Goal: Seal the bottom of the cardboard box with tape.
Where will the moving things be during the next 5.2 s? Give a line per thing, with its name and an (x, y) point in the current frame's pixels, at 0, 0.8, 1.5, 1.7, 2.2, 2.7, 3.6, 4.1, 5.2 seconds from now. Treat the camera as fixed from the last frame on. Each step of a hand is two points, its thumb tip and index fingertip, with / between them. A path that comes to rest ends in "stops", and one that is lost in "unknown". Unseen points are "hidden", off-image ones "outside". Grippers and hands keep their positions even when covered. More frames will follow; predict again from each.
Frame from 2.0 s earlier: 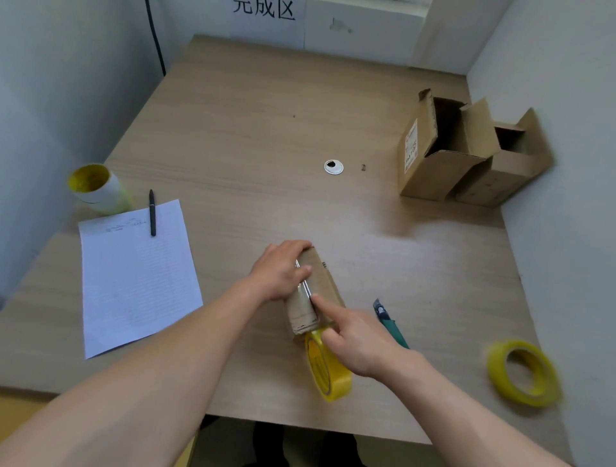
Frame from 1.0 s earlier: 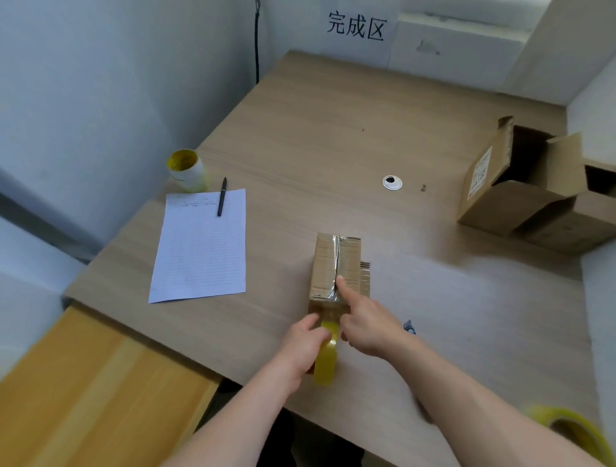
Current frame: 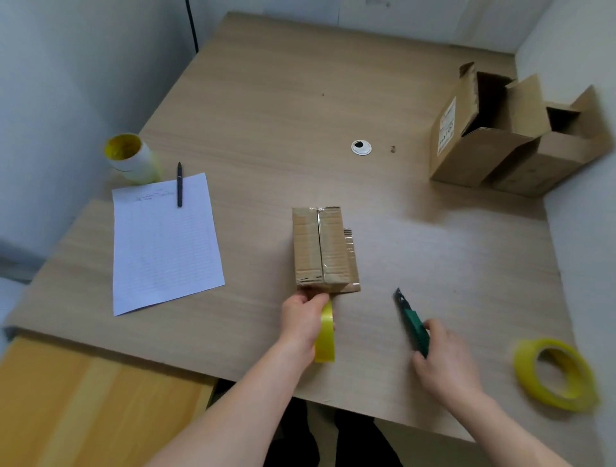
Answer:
small cardboard box: (321, 248) (321, 248) (321, 248) (321, 248) (321, 248) (321, 248) (320, 238) (312, 246) (309, 256)
yellow tape roll: (324, 332) (321, 334) (315, 333) (323, 331) (322, 339) (333, 336) (402, 325) (406, 332) (406, 332)
green utility knife: (417, 329) (365, 309) (407, 313) (432, 322) stops
left hand: (327, 297)/(326, 300) (318, 296)/(318, 302) (321, 295)/(316, 304) (320, 297)/(329, 297) (315, 301)/(331, 288) (330, 326)/(342, 297) (322, 274)/(324, 208) (349, 286)/(316, 229) (297, 239)/(286, 231)
right hand: (418, 353)/(424, 329) (365, 314)/(361, 299) (396, 325)/(403, 307) (324, 298)/(327, 285) (315, 306)/(317, 304) (327, 301)/(330, 306) (383, 338)/(373, 300) (349, 268)/(344, 279) (332, 251)/(337, 253)

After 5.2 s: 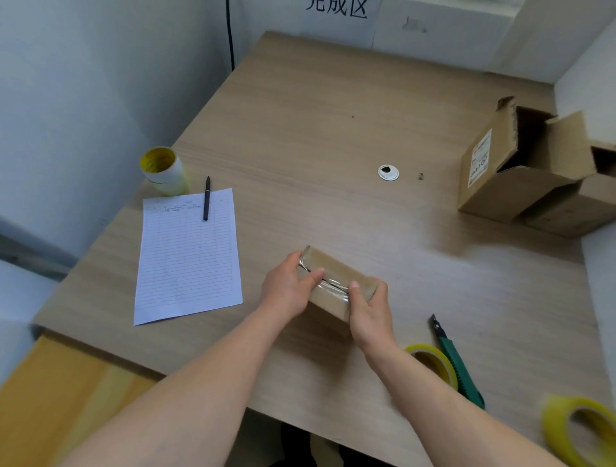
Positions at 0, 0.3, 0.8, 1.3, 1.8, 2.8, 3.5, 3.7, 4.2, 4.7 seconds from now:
yellow tape roll: (427, 374) (427, 374) (427, 374) (427, 374) (423, 375) (378, 343) (394, 334) (399, 347) (402, 324) (393, 309)
left hand: (320, 266)/(309, 256) (317, 246)/(308, 250) (324, 241)/(311, 258) (343, 277)/(325, 239) (350, 319)/(344, 290) (352, 317)/(362, 312) (333, 325)/(330, 337) (323, 323)/(321, 337) (302, 310)/(300, 322) (302, 299)/(301, 309)
right hand: (355, 281)/(360, 284) (359, 288)/(363, 304) (352, 303)/(360, 322) (362, 294)/(363, 318) (448, 439)/(437, 423) (398, 352)/(386, 352) (378, 342)/(385, 313) (372, 345)/(373, 303) (382, 314)/(380, 305) (368, 296)/(376, 303)

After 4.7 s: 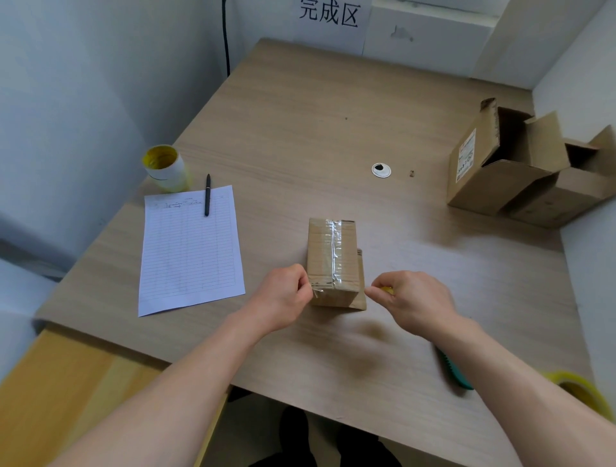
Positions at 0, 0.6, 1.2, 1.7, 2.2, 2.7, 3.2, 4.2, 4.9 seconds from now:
small cardboard box: (333, 262) (333, 262) (340, 255) (353, 251) (353, 262) (353, 270) stops
yellow tape roll: (390, 292) (384, 296) (382, 294) (382, 290) (395, 305) (410, 251) (405, 253) (402, 258) (401, 258)
green utility knife: (456, 373) (456, 373) (456, 373) (456, 373) (456, 373) (456, 373) (456, 373) (423, 331) hidden
left hand: (305, 283)/(304, 292) (304, 283)/(300, 290) (323, 302)/(329, 271) (351, 302)/(366, 256) (375, 301)/(388, 251) (389, 278)/(384, 267) (382, 281)/(382, 271) (385, 279)/(379, 264) (389, 278)/(380, 261)
right hand: (367, 279)/(373, 286) (362, 285)/(369, 293) (362, 286)/(370, 287) (359, 294)/(364, 274) (398, 309)/(382, 282) (397, 272)/(401, 264) (398, 271)/(401, 254) (405, 343)/(401, 330) (415, 301)/(429, 268)

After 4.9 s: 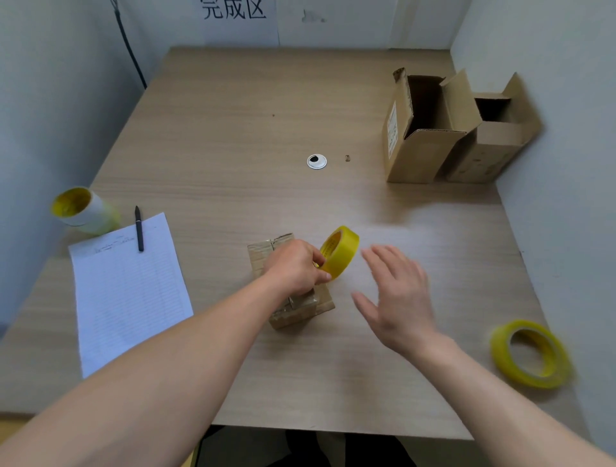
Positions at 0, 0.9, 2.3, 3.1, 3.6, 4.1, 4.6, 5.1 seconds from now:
small cardboard box: (286, 282) (283, 280) (283, 275) (284, 272) (287, 270) (290, 266) (278, 254) (282, 251)
yellow tape roll: (338, 252) (333, 283) (401, 322) (386, 324) (386, 324) (386, 324) (384, 330) (387, 319)
left hand: (332, 274)/(323, 258) (316, 289)/(319, 269) (320, 274)/(323, 265) (284, 285)/(284, 268) (284, 298)/(282, 267) (265, 278)/(276, 260) (288, 279)/(295, 247) (291, 282)/(297, 255)
right hand: (358, 293)/(366, 255) (336, 278)/(314, 277) (400, 356)/(387, 344) (291, 288)/(291, 265) (289, 289)/(284, 268) (304, 270)/(305, 239) (391, 315)/(377, 306) (407, 328)/(406, 322)

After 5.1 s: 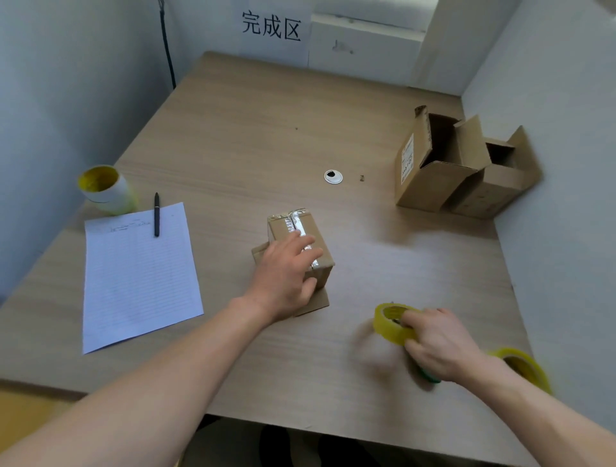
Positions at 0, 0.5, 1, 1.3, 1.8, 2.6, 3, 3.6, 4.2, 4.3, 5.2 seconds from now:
small cardboard box: (299, 252) (298, 248) (298, 248) (298, 248) (298, 248) (298, 248) (298, 248) (291, 250) (292, 262) stops
yellow tape roll: (399, 324) (358, 298) (353, 290) (358, 292) (386, 286) (361, 249) (341, 245) (344, 246) (361, 250) (361, 239) (364, 238)
green utility knife: (427, 371) (427, 371) (427, 371) (427, 371) (427, 371) (427, 371) (427, 371) (427, 371) (427, 371) (427, 371) (405, 327)
left hand: (309, 281)/(317, 257) (341, 265)/(348, 266) (339, 269)/(333, 275) (326, 269)/(327, 278) (284, 275)/(290, 285) (281, 270)/(285, 276) (263, 256)/(242, 256) (319, 275)/(322, 235) (326, 286)/(315, 262) (329, 280)/(318, 256) (335, 260)/(345, 253)
right hand: (410, 339)/(409, 334) (378, 291)/(367, 296) (368, 290)/(359, 292) (361, 295)/(346, 274) (365, 284)/(350, 269) (346, 250)/(331, 230) (333, 251)/(314, 227) (336, 258)/(329, 240) (339, 273)/(338, 259) (336, 267)/(341, 253) (407, 320)/(413, 307)

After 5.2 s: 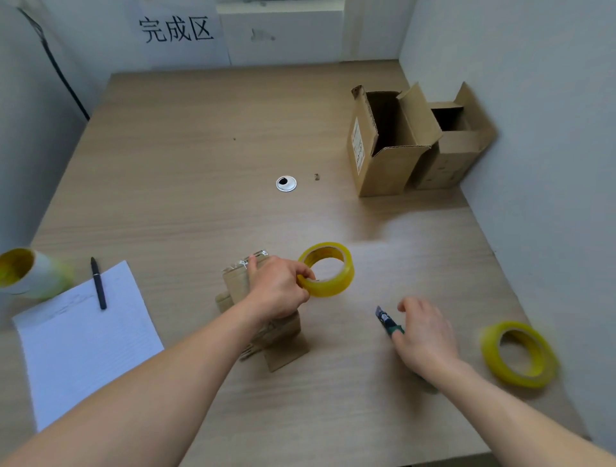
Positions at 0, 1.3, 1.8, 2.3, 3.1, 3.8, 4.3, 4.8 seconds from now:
yellow tape roll: (325, 269) (329, 271) (330, 272) (330, 272) (322, 287) (348, 244) (340, 256) (299, 274)
green utility knife: (398, 333) (346, 332) (342, 330) (366, 336) (386, 352) stops
left hand: (306, 288)/(314, 278) (318, 287)/(318, 276) (319, 288)/(319, 277) (320, 287)/(321, 276) (320, 302)/(308, 277) (305, 314)/(301, 286) (288, 272)/(290, 258) (251, 303)/(230, 283)
right hand: (398, 327)/(401, 310) (347, 339)/(341, 329) (344, 338)/(336, 326) (373, 345)/(369, 334) (319, 294)/(304, 268) (331, 267)/(332, 267) (337, 268)/(340, 270) (293, 283)/(294, 283)

